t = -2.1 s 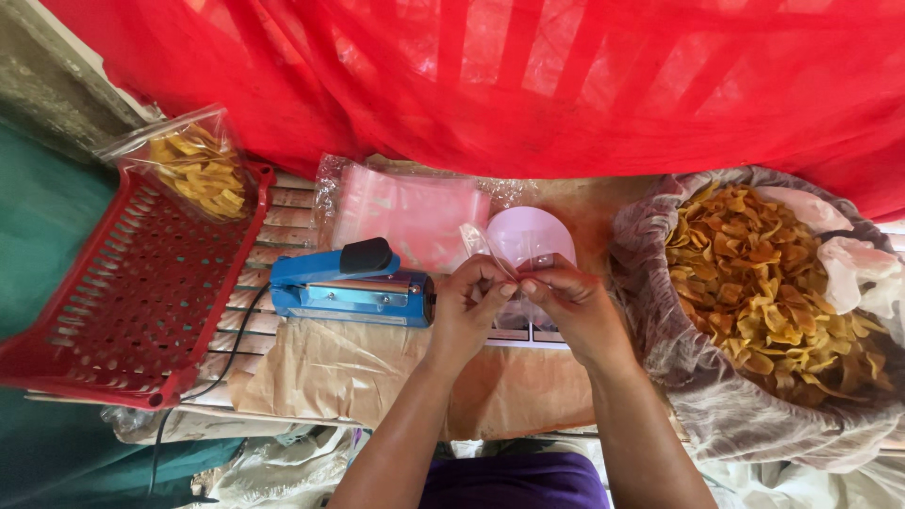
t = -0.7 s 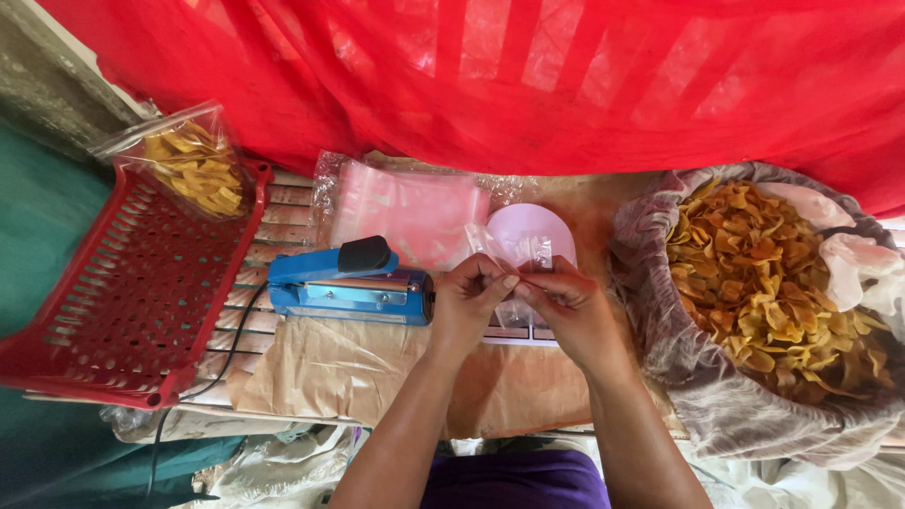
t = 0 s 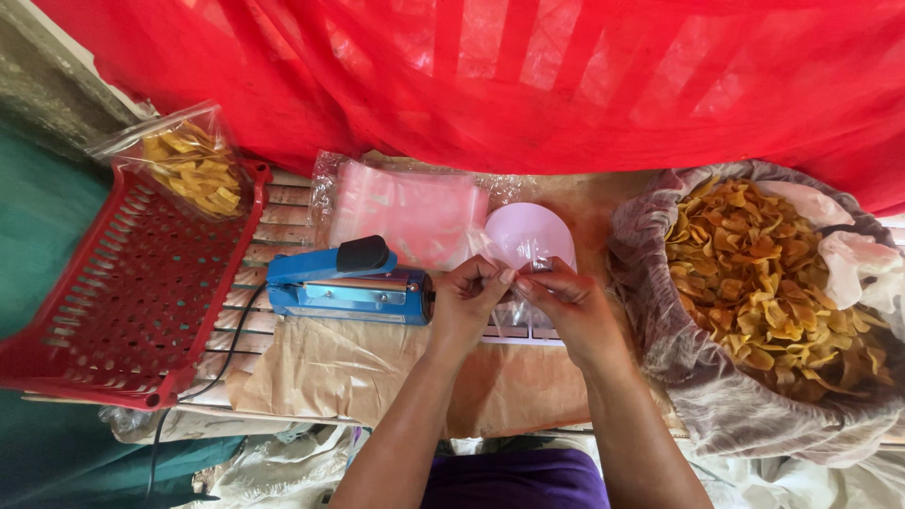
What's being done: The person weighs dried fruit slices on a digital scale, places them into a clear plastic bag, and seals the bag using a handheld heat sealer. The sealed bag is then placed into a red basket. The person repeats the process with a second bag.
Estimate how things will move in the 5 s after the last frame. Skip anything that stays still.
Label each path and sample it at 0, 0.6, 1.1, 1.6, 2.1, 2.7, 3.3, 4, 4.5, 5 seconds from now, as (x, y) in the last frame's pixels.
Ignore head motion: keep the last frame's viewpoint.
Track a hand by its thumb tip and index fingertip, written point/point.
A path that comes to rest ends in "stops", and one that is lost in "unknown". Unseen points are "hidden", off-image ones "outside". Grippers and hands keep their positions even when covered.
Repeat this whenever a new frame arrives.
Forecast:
clear plastic bag: (511, 271) (510, 273) (510, 265) (529, 243) (536, 238) (588, 263) (568, 223) (570, 253) (560, 258) (553, 260)
left hand: (506, 273)/(505, 282) (506, 276)/(501, 284) (508, 271)/(509, 279) (508, 275)/(517, 257) (495, 228)/(493, 230) (514, 248)/(517, 254) (502, 210)/(469, 176) (585, 273)/(600, 213) (578, 310)/(594, 222) (584, 304)/(594, 222)
right hand: (521, 288)/(514, 280) (522, 289)/(515, 278) (520, 288)/(516, 276) (551, 264)/(553, 255) (585, 252)/(600, 232) (668, 255)/(672, 239) (639, 234)/(630, 216) (653, 290)/(623, 247) (805, 313)/(801, 297) (767, 291)/(781, 282)

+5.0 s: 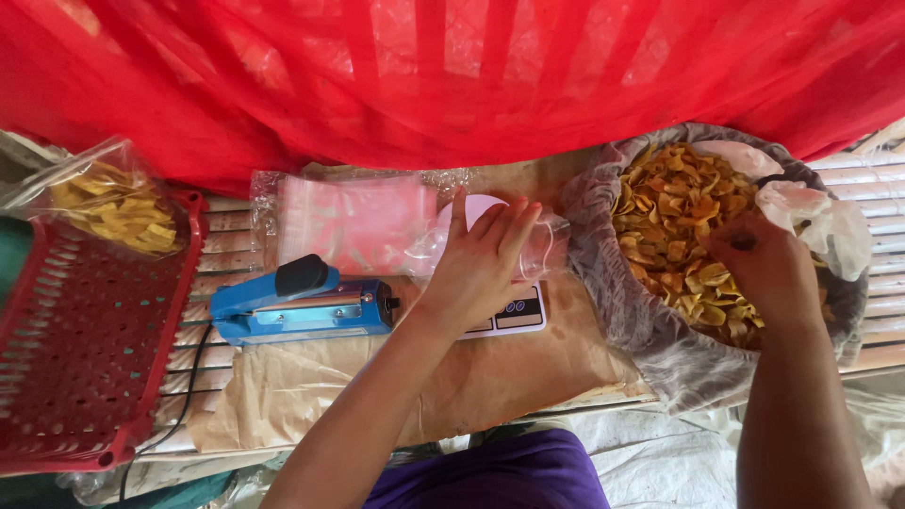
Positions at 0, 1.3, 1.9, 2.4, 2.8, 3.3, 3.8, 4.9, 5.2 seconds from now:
clear plastic bag: (498, 245) (506, 228) (502, 219) (499, 220) (503, 232) (507, 231) (505, 228) (509, 218) (503, 225)
long dried fruit slice: hidden hidden hidden hidden hidden hidden hidden (680, 194) (662, 186)
left hand: (535, 283)/(529, 202) (560, 264)/(531, 174) (554, 248)/(497, 151) (548, 249)/(499, 157) (569, 266)/(540, 169) (572, 255)/(527, 156) (573, 255)/(531, 159) (559, 245)/(502, 152) (569, 255)/(521, 159)
right hand: (702, 242)/(715, 232) (707, 183)/(711, 183) (634, 175)/(632, 162) (650, 206)/(655, 191) (654, 194)/(651, 183) (633, 204)/(628, 191) (607, 194)/(604, 180) (705, 187)/(708, 175) (694, 177)/(694, 166)

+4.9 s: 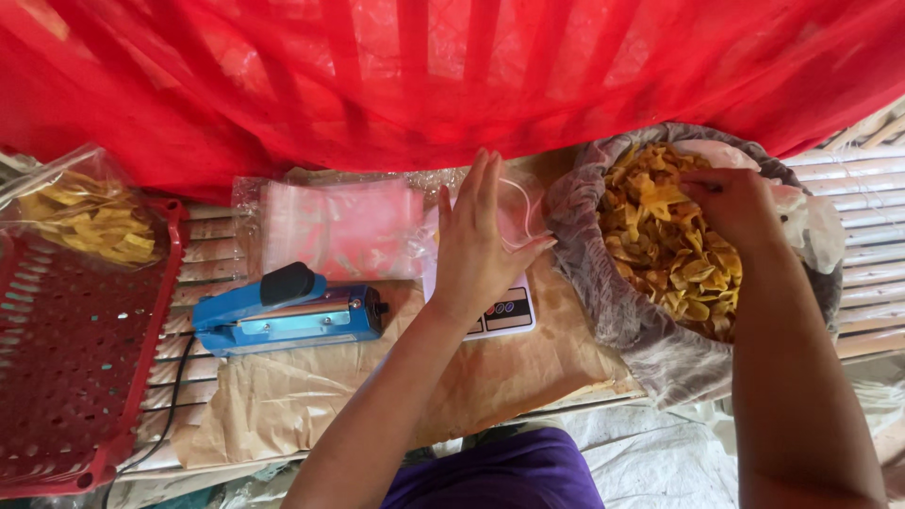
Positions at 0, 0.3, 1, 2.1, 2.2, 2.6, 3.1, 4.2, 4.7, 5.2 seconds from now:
clear plastic bag: (498, 221) (493, 228) (487, 219) (488, 238) (487, 237) (489, 229) (489, 225) (494, 233) (495, 229) (484, 223)
long dried fruit slice: (662, 194) (644, 186) hidden hidden hidden hidden hidden hidden hidden hidden
dried fruit slice: hidden hidden hidden (684, 211) (644, 184) hidden hidden hidden hidden hidden
left hand: (547, 246)/(490, 156) (558, 256)/(509, 162) (540, 246)/(477, 155) (548, 261)/(504, 173) (548, 260)/(504, 172) (542, 252)/(483, 164) (541, 251)/(483, 162) (558, 257)/(508, 165) (556, 246)/(495, 155) (536, 242)/(471, 157)
right hand: (685, 187)/(687, 175) (675, 177)/(675, 167) (616, 212)/(622, 186) (691, 189)/(678, 180) (666, 173)/(665, 155) (589, 167)/(588, 152) (641, 191)/(643, 173) (663, 170)/(664, 159) (603, 167)/(598, 148) (667, 251)/(656, 229)

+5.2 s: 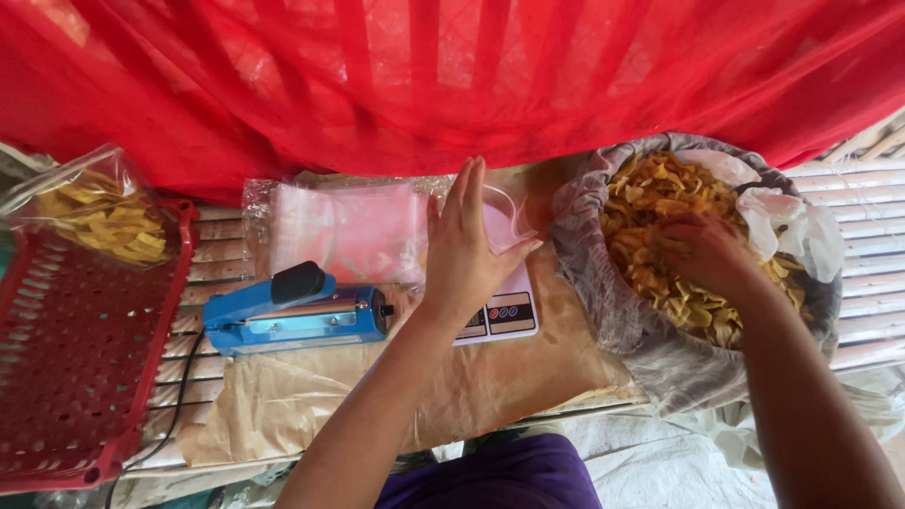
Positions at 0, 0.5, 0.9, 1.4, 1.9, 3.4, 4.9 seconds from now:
clear plastic bag: (488, 226) (493, 234) (487, 237) (491, 240) (488, 241) (531, 241) (500, 229)
left hand: (538, 246)/(477, 161) (544, 255)/(493, 168) (539, 261)/(490, 174) (543, 262)/(496, 178) (551, 265)/(509, 179) (582, 265)/(527, 176) (552, 257)/(495, 169)
right hand: (665, 257)/(656, 235) (646, 244)/(625, 217) (634, 231)/(631, 206) (658, 241)/(665, 240) (655, 207)/(666, 201) (567, 210)/(561, 186) (668, 217)/(669, 207)

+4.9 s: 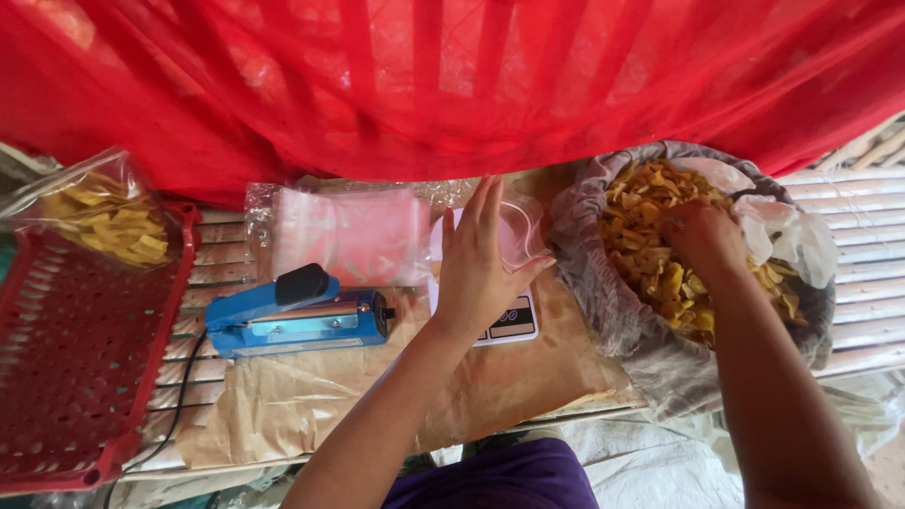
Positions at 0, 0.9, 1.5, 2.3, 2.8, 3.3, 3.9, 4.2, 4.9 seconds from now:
clear plastic bag: (498, 238) (510, 246) (488, 232) (501, 241) (515, 246) (496, 241) stops
left hand: (549, 265)/(492, 179) (561, 269)/(501, 186) (539, 257)/(472, 176) (548, 269)/(497, 187) (567, 272)/(517, 188) (544, 266)/(488, 182) (545, 271)/(493, 187) (542, 272)/(492, 191) (553, 267)/(497, 183)
right hand: (661, 224)/(661, 214) (563, 200)/(559, 181) (660, 259)/(692, 217) (681, 242)/(689, 237) (601, 203)/(596, 190) (669, 237)/(669, 230) (656, 241)/(655, 225) (662, 236)/(663, 228) (617, 218)/(622, 207)

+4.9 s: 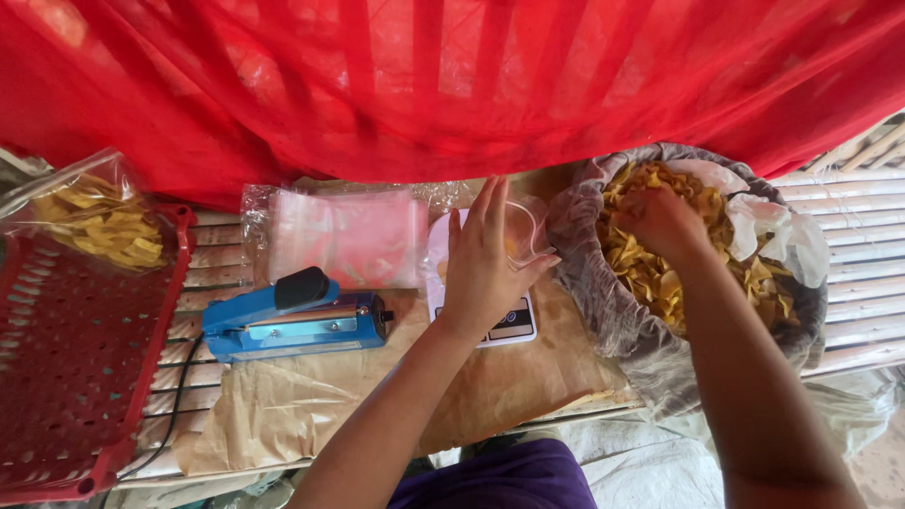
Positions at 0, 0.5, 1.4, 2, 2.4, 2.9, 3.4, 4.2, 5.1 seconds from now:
clear plastic bag: (499, 238) (499, 242) (508, 233) (501, 239) (521, 255) (498, 235) (503, 233) (511, 244) (491, 219)
dried fruit slice: hidden (622, 191) (517, 230) (508, 240) hidden hidden hidden hidden hidden
dried fruit slice: hidden hidden hidden hidden (657, 236) (506, 227) (510, 224) (527, 233) hidden
left hand: (555, 263)/(501, 178) (559, 267)/(509, 180) (563, 259)/(502, 172) (555, 268)/(500, 180) (576, 284)/(538, 197) (545, 263)/(486, 180) (545, 259)/(488, 177) (559, 272)/(515, 187) (538, 239)/(459, 162)
right hand: (618, 217)/(623, 205) (641, 186)/(633, 184) (660, 212)/(654, 196) (690, 300)/(691, 289) (667, 232)/(665, 222) (692, 225)/(700, 210) (672, 286)/(716, 241) (720, 185)/(730, 179) (703, 250)/(727, 242)

